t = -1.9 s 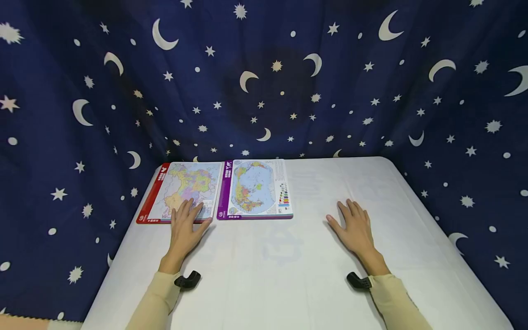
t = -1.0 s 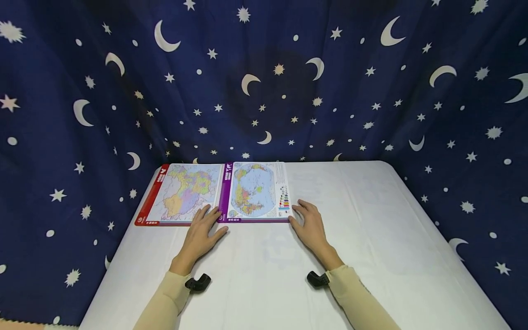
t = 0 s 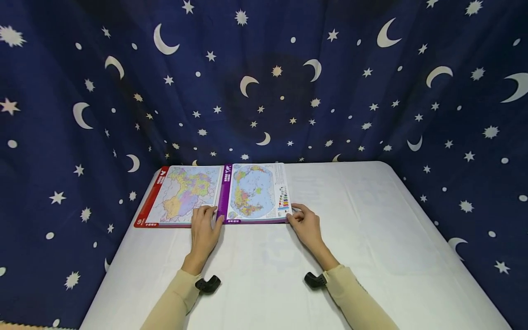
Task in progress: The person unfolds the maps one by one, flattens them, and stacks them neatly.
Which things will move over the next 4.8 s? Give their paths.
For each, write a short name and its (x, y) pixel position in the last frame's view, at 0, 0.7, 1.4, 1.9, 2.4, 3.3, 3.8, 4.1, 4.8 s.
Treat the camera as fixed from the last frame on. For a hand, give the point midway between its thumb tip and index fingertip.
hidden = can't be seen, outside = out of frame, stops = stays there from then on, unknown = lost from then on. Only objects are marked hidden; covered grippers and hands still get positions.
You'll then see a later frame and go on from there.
purple-edged folding world map: (255, 192) (255, 193) (261, 189) (269, 187) (285, 185) (302, 182) (312, 182) (315, 183) (317, 188)
right hand: (298, 211) (298, 211) (309, 207) (323, 207) (350, 207) (389, 210) (412, 212) (423, 210) (423, 211)

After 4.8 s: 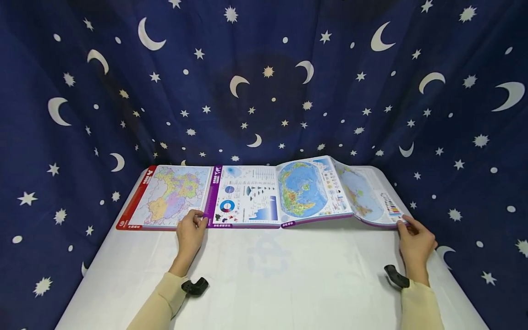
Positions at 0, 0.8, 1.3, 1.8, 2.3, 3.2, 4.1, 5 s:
left hand: (212, 217) (212, 217) (211, 216) (209, 217) (191, 215) (137, 220) (128, 224) (129, 222)
right hand: (412, 218) (415, 220) (417, 221) (419, 222) (352, 223) (242, 244) (200, 233) (208, 217)

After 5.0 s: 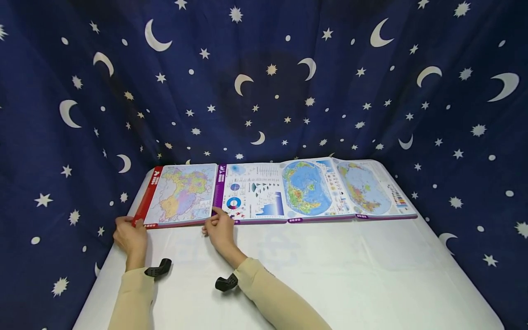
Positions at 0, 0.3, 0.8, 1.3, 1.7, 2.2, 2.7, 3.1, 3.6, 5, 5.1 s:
red-edged folding China map: (176, 194) (177, 194) (177, 194) (179, 192) (180, 191) (187, 189) (191, 188) (197, 185) (205, 182) (237, 180) (238, 179)
left hand: (139, 221) (141, 221) (144, 220) (146, 218) (149, 218) (155, 218) stops
right hand: (217, 214) (217, 212) (215, 215) (218, 215) (221, 215) (229, 215) (234, 213) (243, 212) (257, 209) (315, 201) (319, 201)

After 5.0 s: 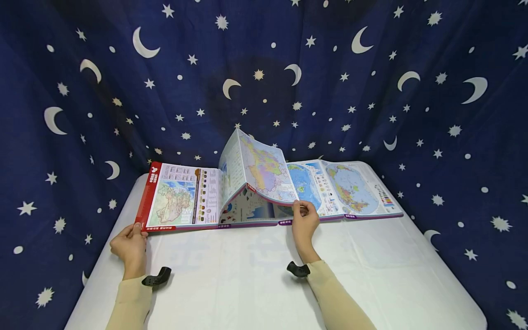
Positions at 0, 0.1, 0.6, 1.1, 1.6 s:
red-edged folding China map: (227, 183) (229, 183) (236, 182) (241, 187) (245, 193)
right hand: (305, 202) (308, 202) (327, 200) (342, 201) (354, 202)

